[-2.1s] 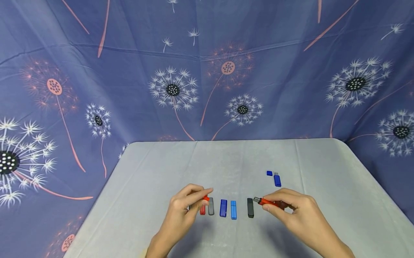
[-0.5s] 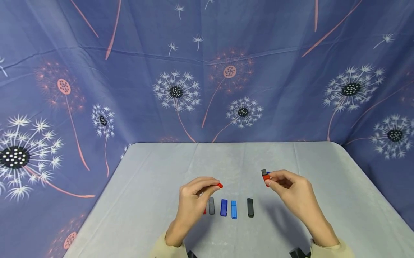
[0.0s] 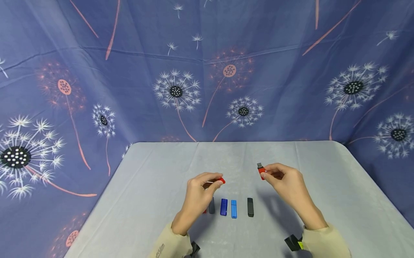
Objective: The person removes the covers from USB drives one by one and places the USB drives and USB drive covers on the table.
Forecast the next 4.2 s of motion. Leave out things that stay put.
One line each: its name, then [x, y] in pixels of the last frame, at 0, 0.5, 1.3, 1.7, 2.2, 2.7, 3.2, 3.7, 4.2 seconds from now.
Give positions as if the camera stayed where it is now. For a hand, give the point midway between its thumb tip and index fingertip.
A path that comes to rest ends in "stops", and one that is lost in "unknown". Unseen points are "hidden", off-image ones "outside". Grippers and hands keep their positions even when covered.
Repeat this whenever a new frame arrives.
red USB drive: [262, 171] [266, 165] [262, 163] [262, 165] [268, 168] [267, 174] [265, 180] stops
red USB cover: [223, 180] [234, 174] [240, 172] [245, 170] [248, 170] [254, 172] [256, 175] stops
left hand: [228, 182] [239, 176] [247, 171] [252, 170] [254, 169] [260, 172] [262, 174] stops
right hand: [268, 174] [272, 166] [269, 164] [269, 166] [274, 170] [275, 176] [273, 183] stops

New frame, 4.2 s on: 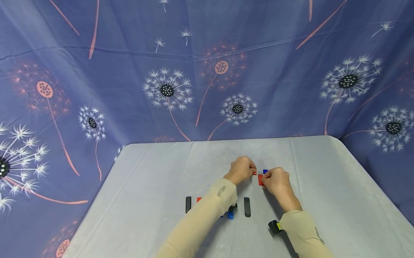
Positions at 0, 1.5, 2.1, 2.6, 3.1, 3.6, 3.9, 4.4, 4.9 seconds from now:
black USB cover: [246, 199] [246, 199] [246, 199] [246, 199] [246, 199] [246, 199] [246, 199] [244, 200] [240, 206]
left hand: [261, 172] [245, 181] [237, 192] [221, 197] [211, 205] [200, 209] unknown
right hand: [268, 182] [261, 185] [255, 194] [250, 200] [249, 208] [250, 209] [252, 211] [249, 215] [254, 218]

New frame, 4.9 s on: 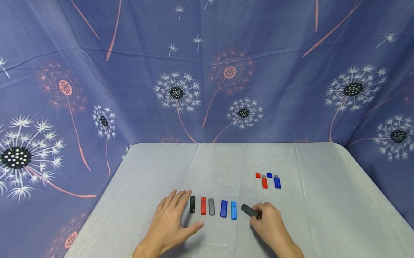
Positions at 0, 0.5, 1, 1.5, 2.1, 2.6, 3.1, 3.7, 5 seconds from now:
black USB drive: [251, 212] [253, 211] [250, 208] [245, 209] [238, 213] [237, 217] [238, 217] [240, 221] [241, 222]
black USB cover: [244, 207] [246, 206] [242, 204] [236, 207] [229, 213] [228, 218] stops
left hand: [200, 208] [203, 206] [216, 205] [227, 205] [238, 214] [238, 220] [237, 223] [241, 227] [241, 228]
right hand: [258, 219] [258, 218] [255, 215] [251, 214] [245, 216] [244, 219] [243, 221] [237, 227] [239, 228]

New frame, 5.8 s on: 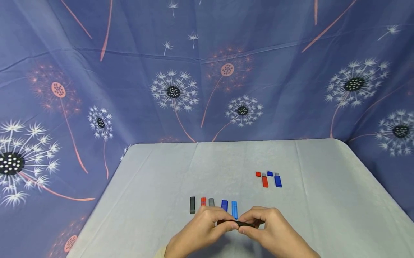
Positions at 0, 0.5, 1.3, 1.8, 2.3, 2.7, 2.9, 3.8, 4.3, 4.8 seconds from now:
black USB drive: [243, 224] [243, 224] [273, 192] [270, 180] [267, 174] [262, 173] [262, 173] [259, 171] stops
black USB cover: [232, 221] [233, 222] [219, 192] [212, 177] [224, 172] [229, 169] [233, 165] [238, 162] [240, 164] [242, 164]
left hand: [243, 229] [243, 231] [211, 195] [221, 176] [230, 175] [235, 170] [239, 167] [244, 162] stops
right hand: [241, 230] [242, 230] [277, 196] [274, 183] [272, 175] [267, 174] [267, 174] stops

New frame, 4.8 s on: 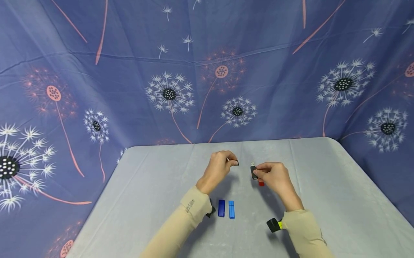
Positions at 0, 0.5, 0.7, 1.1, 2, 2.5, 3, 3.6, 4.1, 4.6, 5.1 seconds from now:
black USB drive: [254, 172] [253, 173] [252, 174] [252, 176] [251, 176] [250, 176] [249, 178] stops
black USB cover: [237, 163] [239, 165] [239, 167] [240, 169] [240, 173] stops
left hand: [242, 162] [245, 164] [245, 165] [245, 168] [246, 172] stops
right hand: [260, 172] [259, 174] [258, 175] [258, 176] [257, 177] [256, 177] [255, 179] stops

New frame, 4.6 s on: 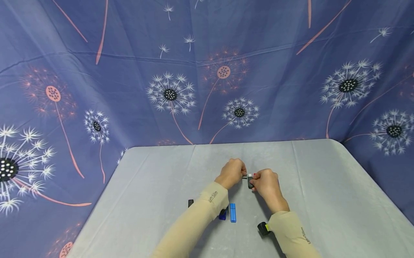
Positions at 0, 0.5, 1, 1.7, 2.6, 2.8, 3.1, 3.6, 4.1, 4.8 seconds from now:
left hand: [250, 176] [249, 175] [249, 174] [251, 171] [237, 196] [233, 201] [226, 207] [220, 216] [210, 219] [212, 221]
right hand: [256, 182] [256, 183] [256, 183] [258, 180] [248, 198] [245, 206] [239, 213] [236, 220] [246, 219] [245, 214]

